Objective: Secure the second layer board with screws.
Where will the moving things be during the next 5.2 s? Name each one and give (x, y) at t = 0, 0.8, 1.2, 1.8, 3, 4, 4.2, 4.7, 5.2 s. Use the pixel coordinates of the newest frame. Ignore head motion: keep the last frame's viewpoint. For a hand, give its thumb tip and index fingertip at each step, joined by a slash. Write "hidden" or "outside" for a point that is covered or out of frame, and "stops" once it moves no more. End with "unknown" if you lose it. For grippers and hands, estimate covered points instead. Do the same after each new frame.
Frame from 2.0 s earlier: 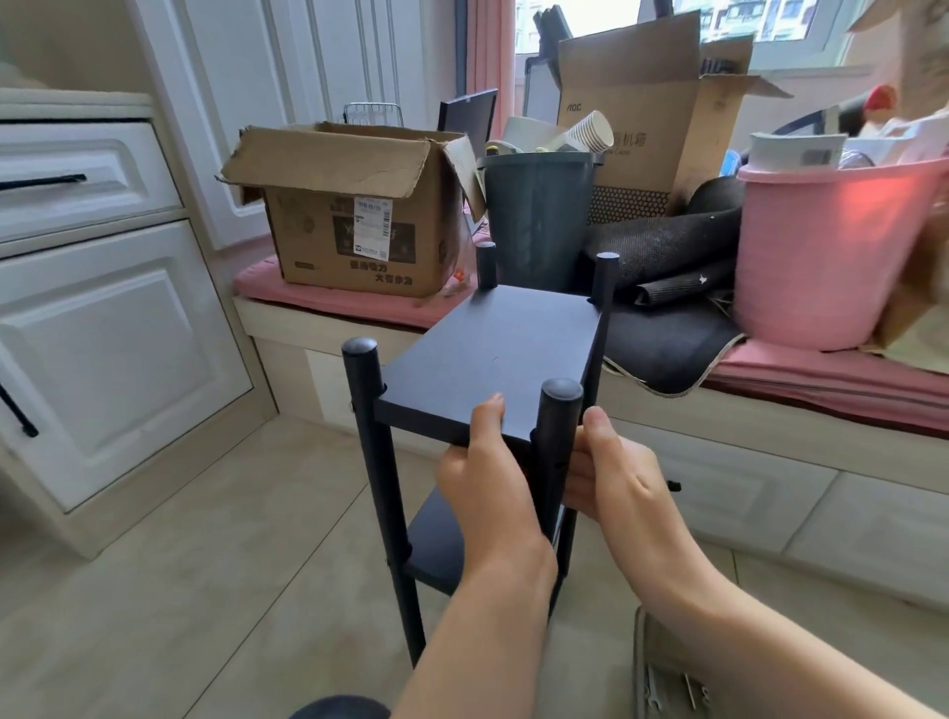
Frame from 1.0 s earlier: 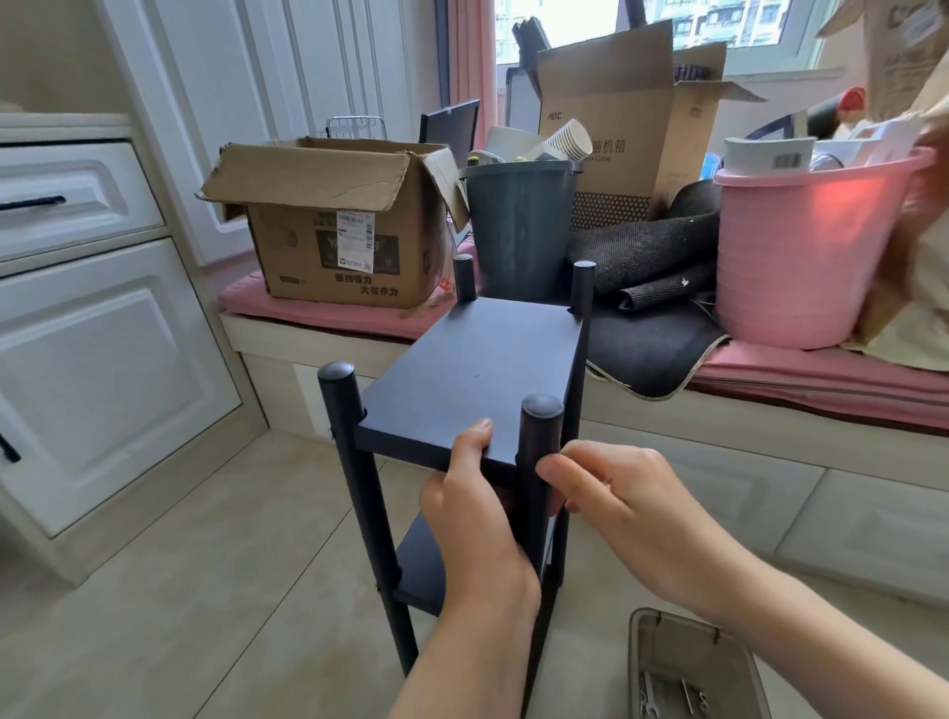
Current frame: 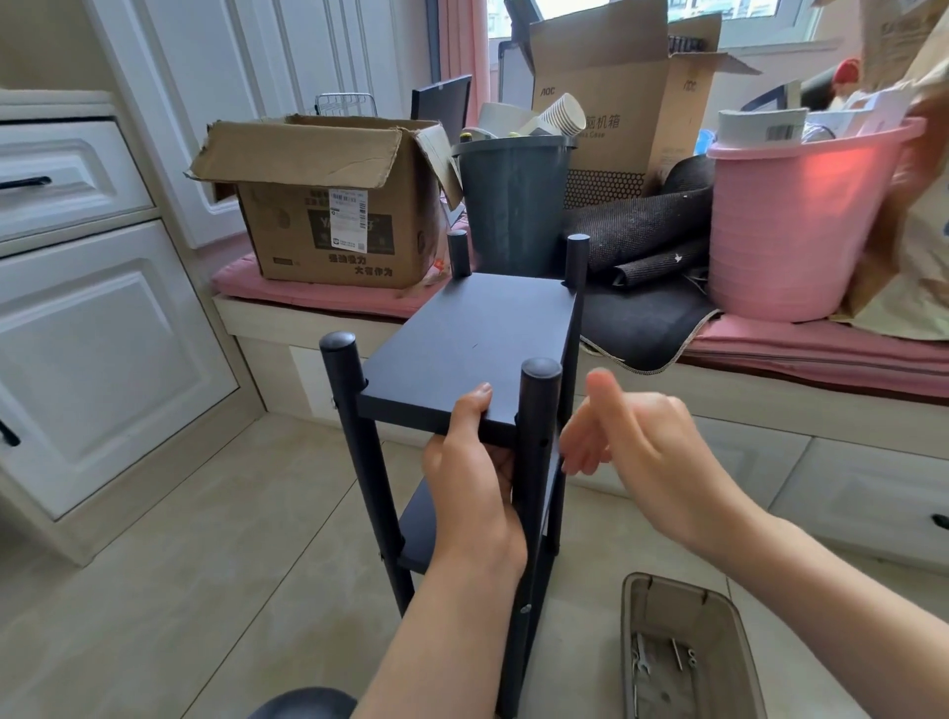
black three-tier shelf rack: (463, 368) (540, 382) (585, 383) (583, 384) (535, 378) stops
long silver screw: hidden hidden hidden hidden (701, 432) (691, 443) (687, 441) (675, 436) (679, 439)
left hand: (489, 385)/(498, 396) (589, 384)/(565, 379) (622, 394)/(629, 406) (623, 394)/(616, 408) (608, 394)/(596, 379) (610, 398)/(599, 397) (609, 398)/(594, 393) (607, 400)/(601, 400) (611, 400)/(587, 384)
right hand: (594, 362)/(564, 455) (686, 609)/(691, 627) (670, 655)/(682, 661) (644, 698)/(637, 643) (712, 460)/(737, 475) (707, 457)/(722, 473) (700, 449)/(721, 470) (680, 433)/(696, 452) (687, 445)/(692, 444)

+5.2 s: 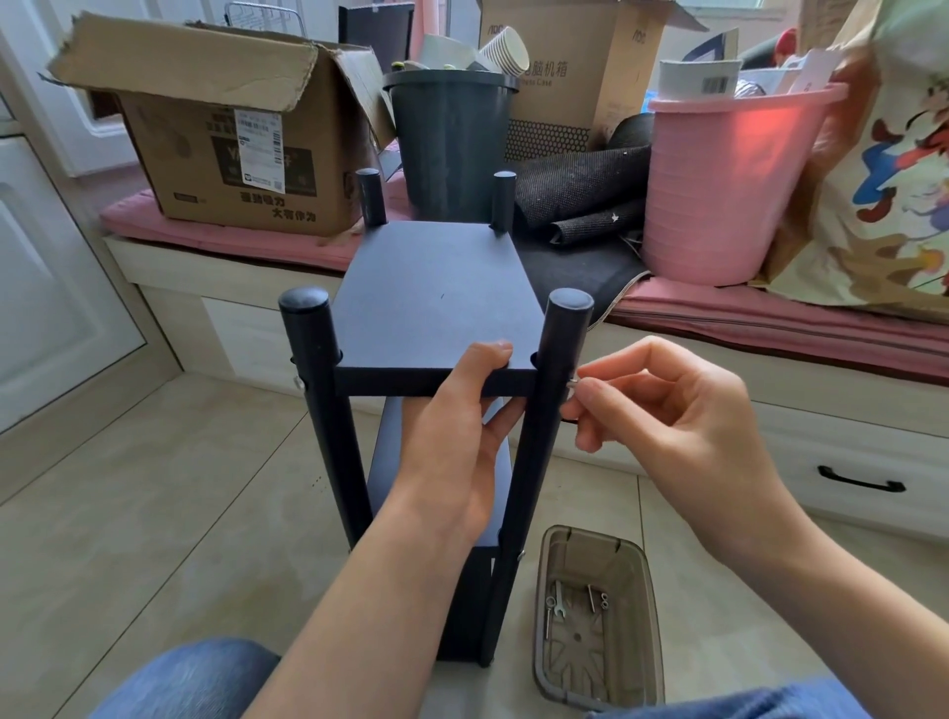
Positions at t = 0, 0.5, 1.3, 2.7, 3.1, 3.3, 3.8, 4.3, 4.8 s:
right hand: (580, 391)/(584, 390) (582, 386)/(582, 391) (570, 412)/(586, 407) (578, 394)/(588, 401) (577, 395)/(582, 400) (571, 397)/(581, 400) (570, 391)/(589, 398) (557, 390)/(582, 395) (583, 392)/(582, 391)

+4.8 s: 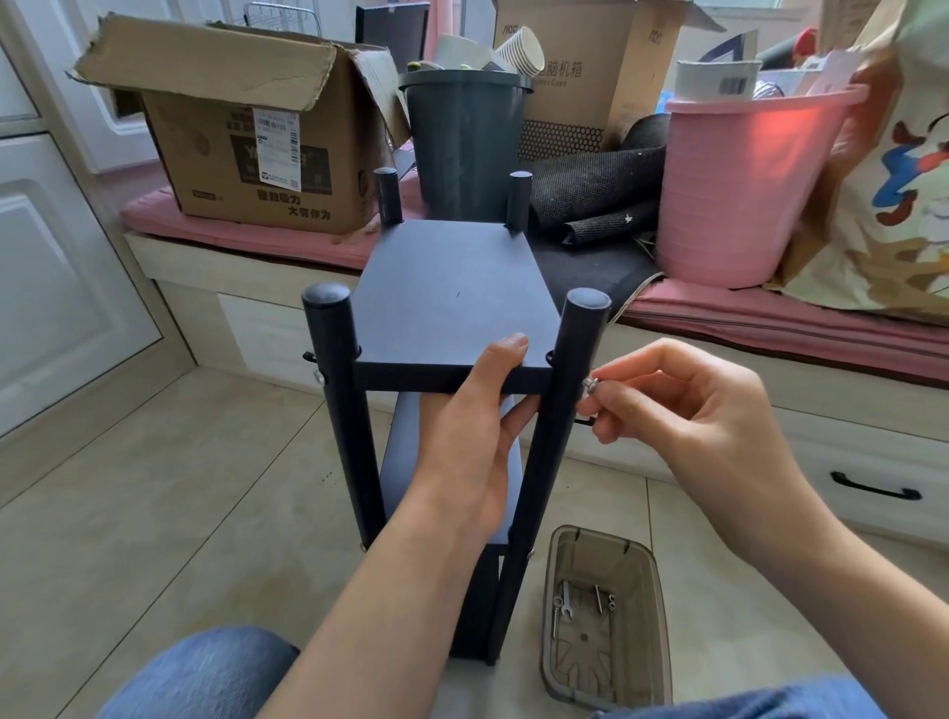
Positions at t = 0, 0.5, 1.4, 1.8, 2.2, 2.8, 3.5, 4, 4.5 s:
left hand: (523, 342)/(508, 328) (523, 340)/(514, 331) (521, 338)/(512, 322) (523, 341)/(514, 331) (538, 348)/(534, 332) (539, 344)/(512, 308) (532, 347)/(514, 315) (526, 336)/(497, 310) (528, 326)/(498, 302)
right hand: (599, 391)/(597, 389) (579, 381)/(592, 402) (587, 383)/(593, 431) (601, 387)/(609, 412) (586, 376)/(594, 436) (582, 381)/(584, 427) (585, 380)/(592, 420) (578, 387)/(585, 423) (581, 379)/(591, 433)

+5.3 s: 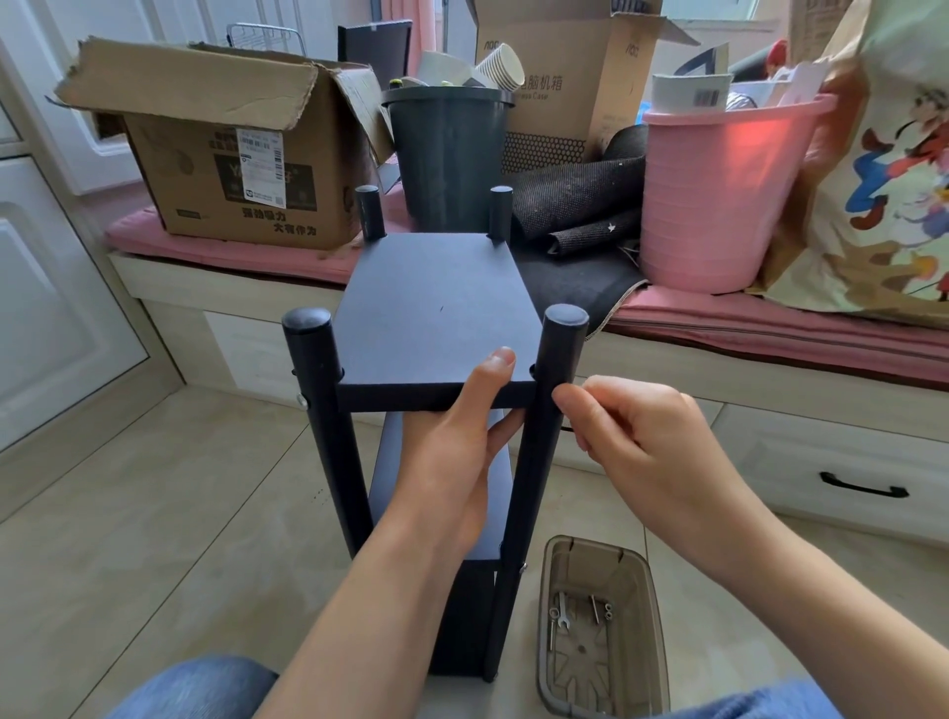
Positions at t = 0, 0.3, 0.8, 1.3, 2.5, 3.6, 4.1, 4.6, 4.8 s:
left hand: (512, 360)/(485, 323) (508, 360)/(487, 322) (507, 357)/(487, 330) (497, 359)/(484, 333) (502, 361)/(473, 319) (507, 358)/(487, 330) (508, 353)/(475, 320) (522, 366)/(495, 332) (532, 397)/(538, 379)
right hand: (557, 384)/(596, 451) (565, 400)/(580, 445) (571, 402)/(573, 426) (569, 403)/(567, 436) (567, 371)/(602, 446) (569, 377)/(581, 438) (572, 389)/(587, 451) (566, 392)/(585, 450) (561, 387)/(571, 446)

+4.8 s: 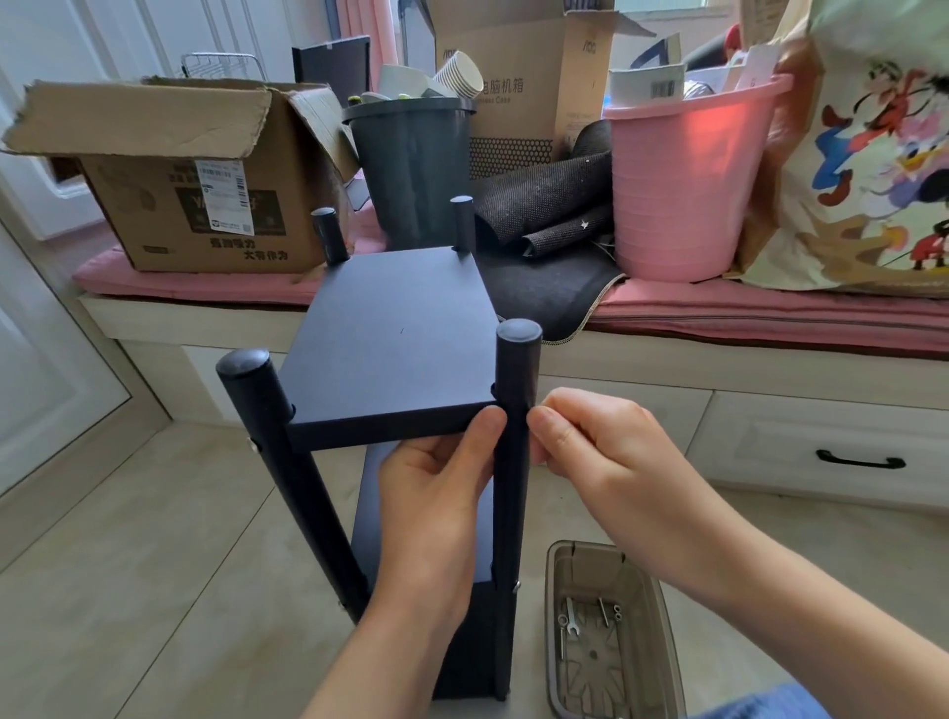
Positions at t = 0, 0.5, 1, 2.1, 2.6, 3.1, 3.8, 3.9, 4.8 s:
black three-tier shelf rack: (391, 371) (367, 372) (354, 380) (349, 332) (340, 342) (313, 367) (280, 574) (266, 579) (242, 567)
long silver screw: hidden hidden hidden hidden hidden (402, 384) (163, 427) (124, 441) (71, 462)
left hand: (498, 417)/(506, 395) (467, 422)/(483, 399) (457, 405)/(463, 398) (438, 338)/(465, 315) (497, 370)/(443, 320) (409, 393)/(353, 329) (148, 427)/outside (106, 433)/outside (73, 474)/(102, 404)
right hand: (528, 403)/(541, 465) (501, 422)/(518, 470) (487, 426)/(508, 476) (464, 341)/(500, 397) (439, 362)/(460, 359) (425, 312)/(403, 350) (234, 346)/(228, 372) (209, 356)/(207, 377) (173, 374)/(166, 397)

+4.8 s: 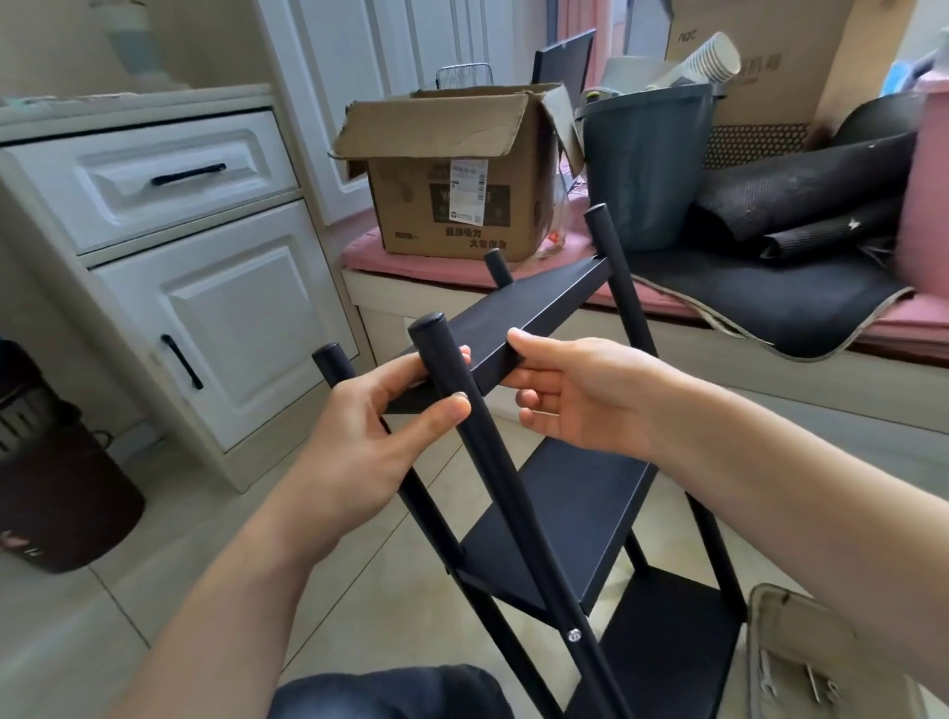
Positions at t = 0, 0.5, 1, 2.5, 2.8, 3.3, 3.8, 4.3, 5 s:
black three-tier shelf rack: (556, 511) (560, 507) (670, 513) (732, 486) (733, 487) (724, 488) (673, 484) (559, 469) (454, 520)
long silver screw: (461, 396) (442, 394) (549, 397) (611, 381) (612, 381) (612, 381) (576, 373) (455, 358) (324, 488)
small silver nut: hidden hidden (881, 700) hidden hidden hidden (765, 540) (555, 404) (441, 496)
left hand: (470, 405)/(476, 355) (451, 400)/(459, 354) (560, 406)/(558, 352) (625, 385)/(611, 335) (624, 386)/(616, 336) (622, 387)/(615, 333) (579, 381)/(585, 332) (462, 363)/(465, 333) (329, 490)/(332, 474)
right hand: (499, 339)/(490, 357) (547, 366)/(526, 382) (788, 523)/(770, 526) (810, 693)/(798, 700) (801, 684)/(795, 697) (794, 681)/(796, 682) (774, 545)/(763, 549) (560, 403)/(552, 407) (441, 495)/(435, 495)

